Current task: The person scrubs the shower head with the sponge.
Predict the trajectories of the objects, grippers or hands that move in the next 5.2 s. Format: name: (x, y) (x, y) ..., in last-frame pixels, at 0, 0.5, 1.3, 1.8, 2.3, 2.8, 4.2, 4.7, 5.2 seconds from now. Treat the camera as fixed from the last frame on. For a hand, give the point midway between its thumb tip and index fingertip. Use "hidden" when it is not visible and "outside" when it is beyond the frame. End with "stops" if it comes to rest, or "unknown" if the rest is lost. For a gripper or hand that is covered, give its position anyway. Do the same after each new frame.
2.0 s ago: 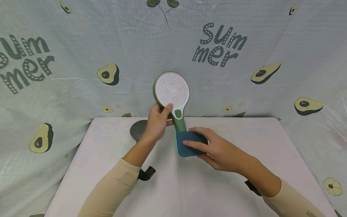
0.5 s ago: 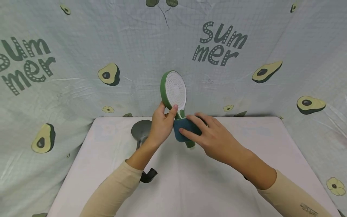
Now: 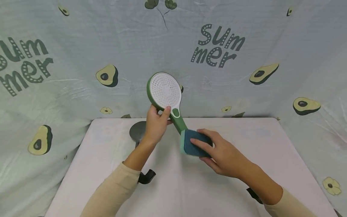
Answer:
green shower head: (173, 108) (179, 110) (173, 107) (176, 109) (173, 110) (169, 110) (172, 109) (169, 110) (172, 116)
blue and mint sponge: (196, 143) (195, 120) (200, 141) (196, 136) (195, 150) (189, 151) (197, 147) (194, 150) (201, 145)
left hand: (166, 103) (170, 106) (164, 101) (166, 105) (162, 105) (159, 105) (162, 104) (158, 101) (167, 105)
right hand: (192, 149) (194, 122) (200, 141) (193, 143) (194, 155) (191, 157) (198, 151) (194, 155) (199, 150)

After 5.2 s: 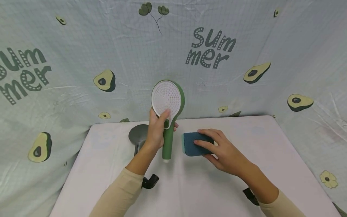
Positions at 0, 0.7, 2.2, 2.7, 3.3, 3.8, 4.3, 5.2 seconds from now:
green shower head: (169, 117) (172, 116) (175, 117) (176, 117) (176, 116) (174, 116) (169, 112) (170, 112)
blue and mint sponge: (198, 144) (199, 141) (187, 154) (190, 113) (187, 142) (187, 132) (186, 137) (184, 134)
left hand: (164, 106) (171, 111) (172, 111) (174, 113) (174, 113) (171, 112) (165, 108) (165, 106)
right hand: (197, 150) (198, 147) (188, 156) (188, 118) (187, 145) (187, 137) (186, 141) (184, 140)

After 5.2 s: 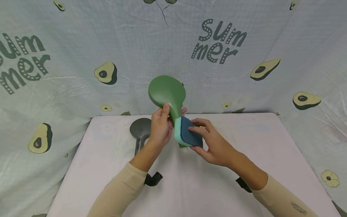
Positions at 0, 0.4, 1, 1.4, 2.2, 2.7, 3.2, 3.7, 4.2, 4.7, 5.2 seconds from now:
green shower head: (173, 108) (170, 108) (166, 107) (169, 110) (170, 108) (175, 116) (183, 129) (190, 135) (196, 140) (194, 141) (193, 139)
blue and mint sponge: (188, 132) (191, 143) (191, 142) (184, 152) (207, 140) (219, 133) (225, 133) stops
left hand: (169, 102) (165, 100) (161, 100) (164, 101) (166, 104) (170, 115) (178, 127) (186, 131) (191, 135) (188, 141) (186, 139)
right hand: (188, 138) (191, 148) (193, 146) (184, 157) (206, 146) (217, 139) (224, 138) stops

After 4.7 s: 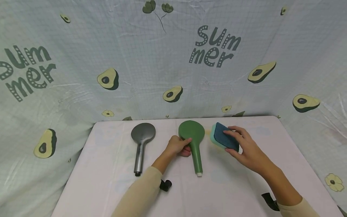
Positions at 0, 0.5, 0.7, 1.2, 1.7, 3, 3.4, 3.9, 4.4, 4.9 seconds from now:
gray shower head: (142, 145) (142, 145) (142, 145) (142, 145) (142, 145) (139, 143) (140, 142) (148, 133) (164, 125) (181, 124)
blue and mint sponge: (225, 137) (225, 137) (224, 136) (212, 139) (204, 143) (203, 149) (207, 147) (213, 137) (211, 130) (200, 129)
left hand: (188, 143) (186, 142) (184, 141) (172, 136) (150, 138) (139, 149) (141, 145) (147, 139) (162, 135) (179, 136)
right hand: (223, 142) (223, 141) (222, 140) (209, 143) (201, 146) (199, 151) (203, 149) (210, 141) (208, 134) (198, 134)

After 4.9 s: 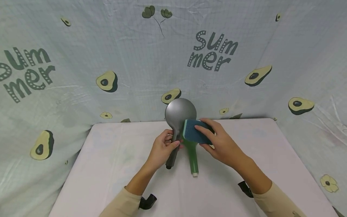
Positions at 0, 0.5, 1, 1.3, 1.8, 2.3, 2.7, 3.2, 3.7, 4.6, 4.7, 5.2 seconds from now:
gray shower head: (177, 130) (184, 131) (187, 133) (184, 134) (186, 133) (184, 131) (183, 129) (185, 132) (182, 129) (180, 129) (180, 128) (178, 131)
blue and mint sponge: (198, 132) (192, 123) (198, 107) (190, 126) (201, 107) (194, 120) (189, 130) (206, 109) (191, 129) (195, 124) (191, 130) (202, 113)
left hand: (176, 138) (184, 139) (185, 142) (183, 139) (184, 140) (183, 139) (182, 138) (183, 140) (181, 137) (181, 135) (180, 135) (176, 136)
right hand: (196, 137) (190, 127) (194, 111) (185, 131) (197, 113) (191, 125) (186, 135) (204, 112) (187, 133) (193, 130) (189, 135) (200, 119)

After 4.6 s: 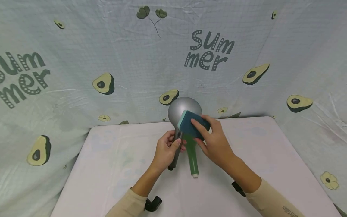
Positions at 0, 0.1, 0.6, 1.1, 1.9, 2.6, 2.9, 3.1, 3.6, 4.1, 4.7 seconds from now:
gray shower head: (178, 130) (179, 129) (176, 132) (177, 130) (182, 132) (183, 137) (184, 139) (184, 139) (183, 138) (185, 139) (182, 136)
blue and mint sponge: (194, 125) (189, 130) (200, 113) (185, 132) (200, 110) (192, 120) (201, 108) (196, 113) (187, 128) (195, 112) (191, 121)
left hand: (179, 136) (179, 136) (174, 137) (174, 135) (182, 139) (185, 141) (186, 142) (186, 142) (185, 142) (187, 143) (185, 140)
right hand: (191, 130) (187, 135) (198, 120) (185, 137) (198, 116) (190, 125) (198, 113) (193, 118) (184, 131) (191, 118) (189, 126)

